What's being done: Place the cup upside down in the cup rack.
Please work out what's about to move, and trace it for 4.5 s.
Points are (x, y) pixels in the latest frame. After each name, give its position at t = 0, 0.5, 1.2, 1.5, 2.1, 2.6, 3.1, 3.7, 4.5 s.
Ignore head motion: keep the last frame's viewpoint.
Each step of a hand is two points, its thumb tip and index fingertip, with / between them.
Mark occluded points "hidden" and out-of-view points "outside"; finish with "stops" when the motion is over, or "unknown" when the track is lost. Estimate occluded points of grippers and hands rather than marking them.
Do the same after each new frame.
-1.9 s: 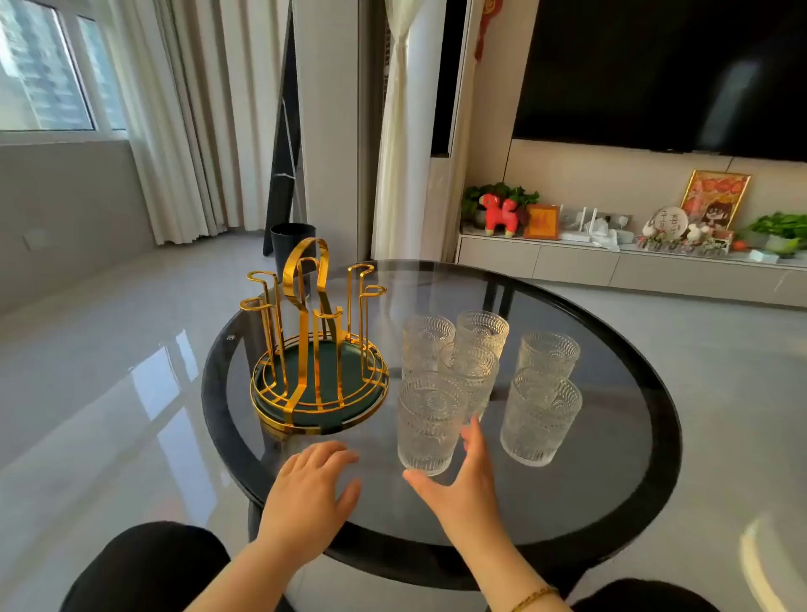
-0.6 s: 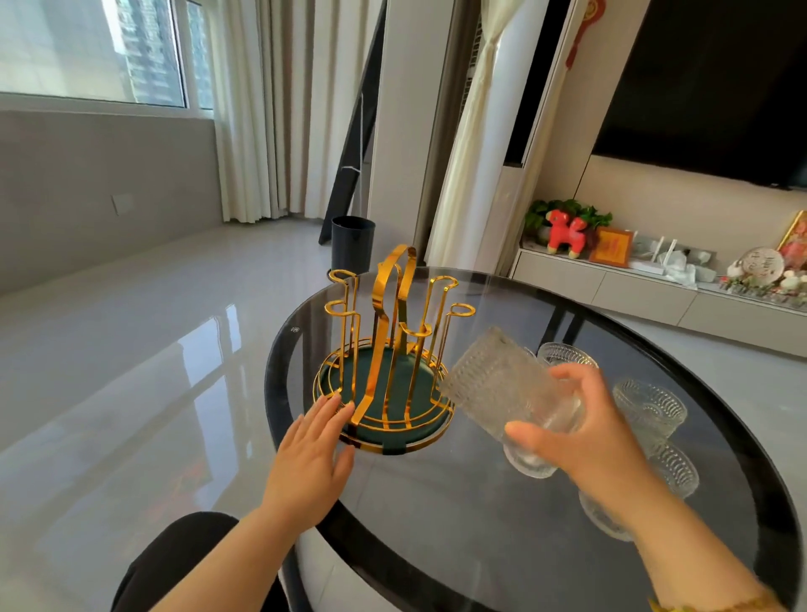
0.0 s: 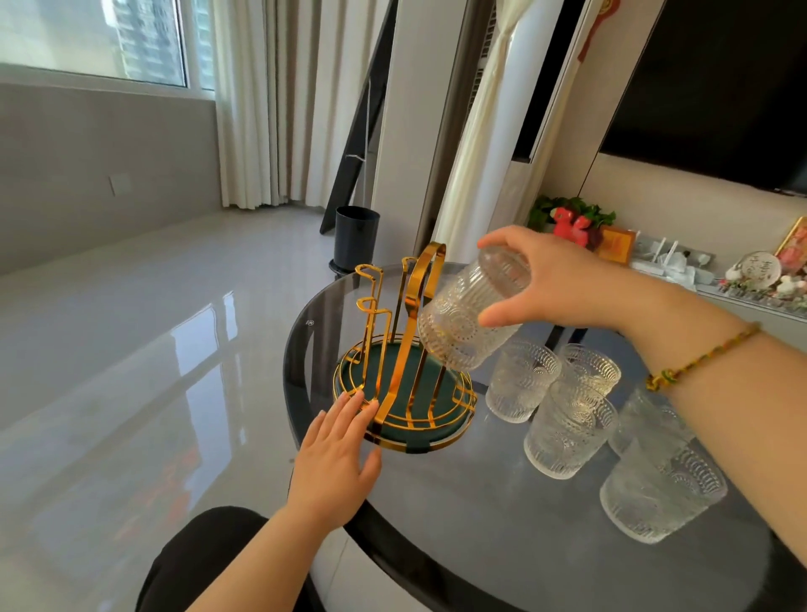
clear ribbed glass cup: (473, 309) (442, 355) (436, 365) stops
clear ribbed glass cup: (658, 492) (658, 492) (658, 492) (658, 492) (658, 492) (658, 486) (666, 478) (614, 352) (499, 299)
left hand: (384, 434)/(375, 386) (386, 436)/(378, 385) (387, 436)/(376, 383) (391, 438)/(379, 382) (500, 509)/(496, 466) (501, 512)/(496, 468) (493, 513)/(488, 470) (396, 433)/(377, 384) (400, 425)/(383, 377)
right hand: (470, 318)/(467, 235) (427, 357)/(428, 288) (420, 359)/(422, 291) (428, 360)/(435, 291) (637, 508)/(694, 477) (615, 493)/(702, 465) (623, 490)/(674, 455) (605, 396)/(611, 305) (522, 321)/(479, 264)

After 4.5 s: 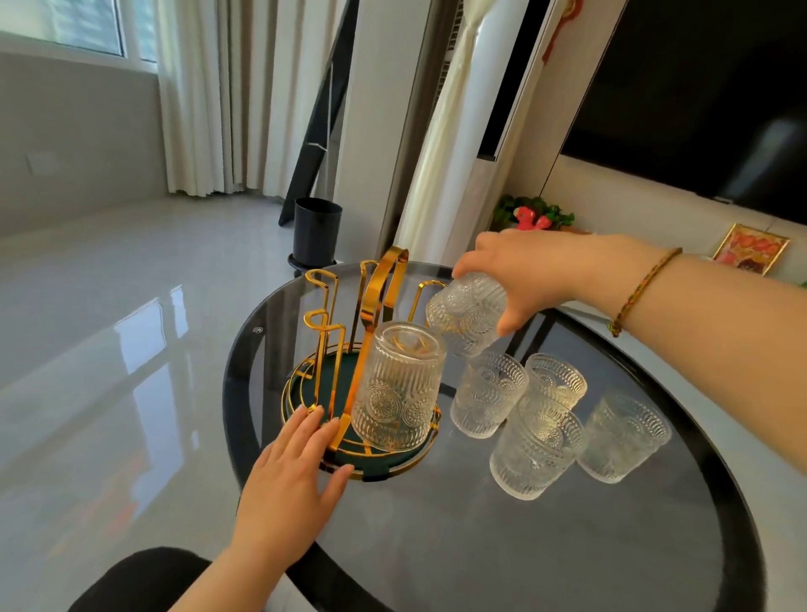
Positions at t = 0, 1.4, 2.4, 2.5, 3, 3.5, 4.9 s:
clear ribbed glass cup: (467, 312) (452, 360) stops
clear ribbed glass cup: (536, 450) (536, 450) (536, 450) (536, 450) (536, 450) (531, 443) (486, 249)
left hand: (356, 453)/(338, 398) (357, 455)/(340, 399) (364, 483)/(346, 434) (393, 494)/(366, 475) (469, 546)/(465, 490) (468, 547)/(464, 493) (353, 366)/(342, 325)
right hand: (491, 337)/(445, 272) (438, 372)/(413, 308) (478, 382)/(473, 302) (503, 405)/(509, 327) (506, 489)/(557, 443) (495, 475)/(541, 448) (484, 233)/(515, 191)

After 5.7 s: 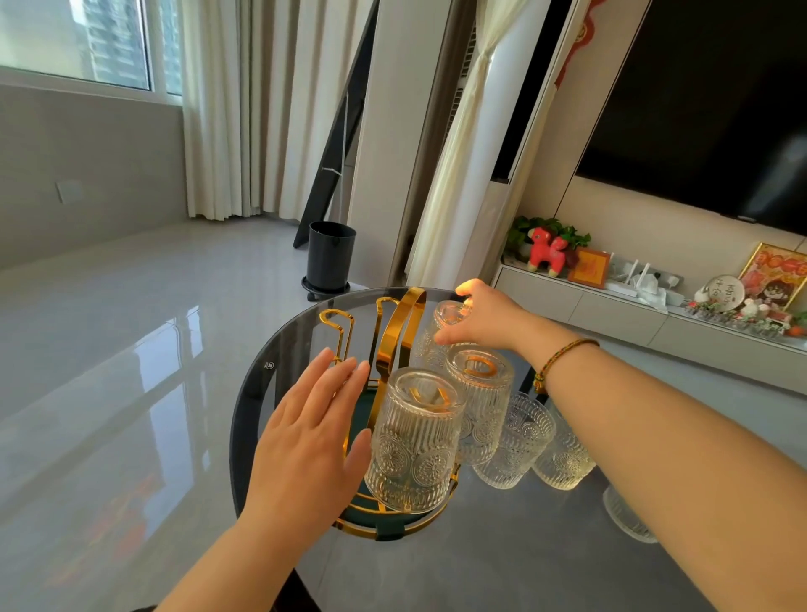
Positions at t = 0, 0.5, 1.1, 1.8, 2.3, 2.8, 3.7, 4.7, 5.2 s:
clear ribbed glass cup: (629, 515) (629, 515) (629, 515) (629, 515) (659, 488) (662, 512) (647, 422) (421, 232) (386, 268)
left hand: (372, 433)/(355, 370) (375, 427)/(356, 368) (397, 456)/(379, 402) outside/(511, 559) (475, 609)/(486, 573) (341, 482)/(331, 445) (356, 404)/(359, 384) (349, 400)/(365, 388) (347, 399)/(365, 385)
right hand: (429, 338)/(453, 288) (428, 343)/(448, 303) (473, 344)/(491, 308) (627, 528)/(705, 513) (616, 502)/(667, 502) (629, 530)/(656, 512) (656, 438)/(657, 410) (414, 214)/(448, 170) (371, 254)/(392, 211)

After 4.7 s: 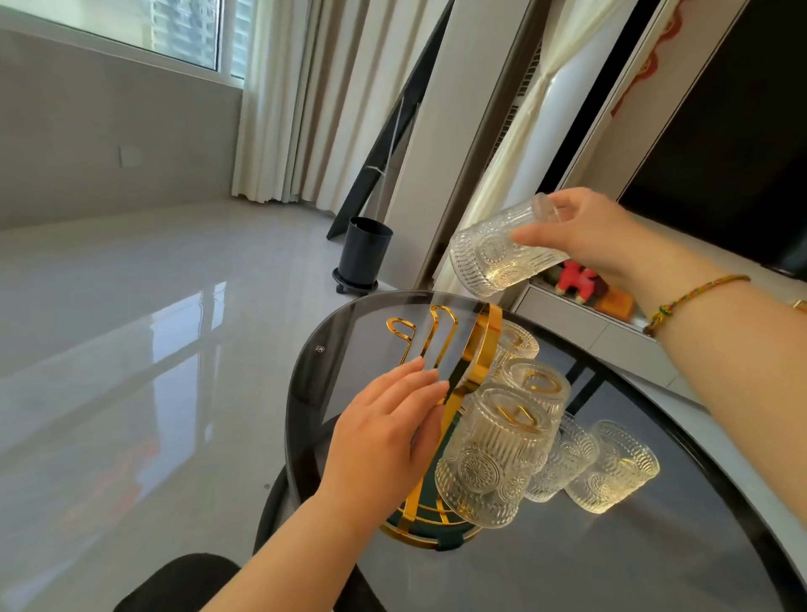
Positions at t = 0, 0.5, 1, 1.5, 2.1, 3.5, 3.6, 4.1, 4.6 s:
clear ribbed glass cup: (507, 246) (464, 274) (439, 321) (434, 335) (435, 339) (443, 349) stops
clear ribbed glass cup: (612, 467) (612, 467) (612, 467) (612, 467) (612, 467) (600, 463) (598, 459) (635, 476) (716, 410)
left hand: (444, 391)/(443, 383) (443, 390)/(443, 380) (442, 390)/(444, 381) (443, 391)/(444, 383) (441, 390)/(444, 384) outside/(526, 571) outside/(526, 588) (546, 601)/(541, 552) (410, 560)/(427, 539)
right hand: (507, 228)/(537, 191) (455, 260)/(473, 221) (428, 307)/(440, 269) (425, 328)/(430, 293) (420, 332)/(426, 292) (572, 480)/(625, 461) (567, 472)/(620, 455) (616, 497)/(652, 467) (706, 448)/(764, 397)

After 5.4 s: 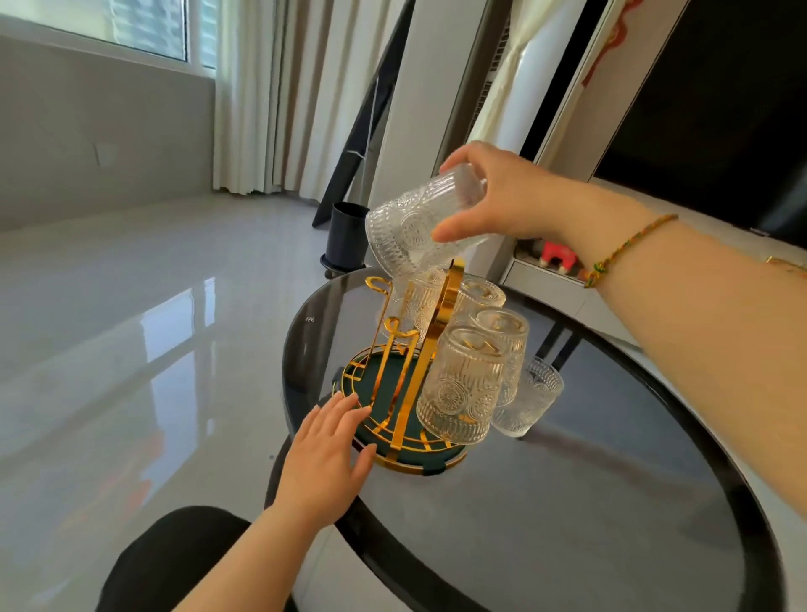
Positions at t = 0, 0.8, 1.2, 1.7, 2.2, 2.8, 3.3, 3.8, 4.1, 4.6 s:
clear ribbed glass cup: (425, 221) (367, 308) (364, 319) stops
clear ribbed glass cup: (528, 397) (528, 397) (528, 397) (528, 397) (528, 397) (528, 397) (528, 397) (619, 416) (643, 388) (537, 284)
left hand: (379, 430)/(370, 388) (378, 434)/(371, 392) (378, 433)/(371, 391) (381, 435)/(372, 392) (427, 471)/(422, 465) (497, 538)/(499, 500) (508, 508)/(508, 474) (475, 544)/(495, 522) (377, 474)/(387, 441) (348, 424)/(343, 376)
right hand: (426, 231)/(434, 164) (360, 310)/(356, 254) (361, 319)/(353, 265) (361, 314)/(355, 257) (454, 273)/(450, 235) (512, 427)/(550, 394) (496, 414)/(526, 390) (592, 434)/(621, 400) (627, 402)/(660, 348) (581, 304)/(559, 213)

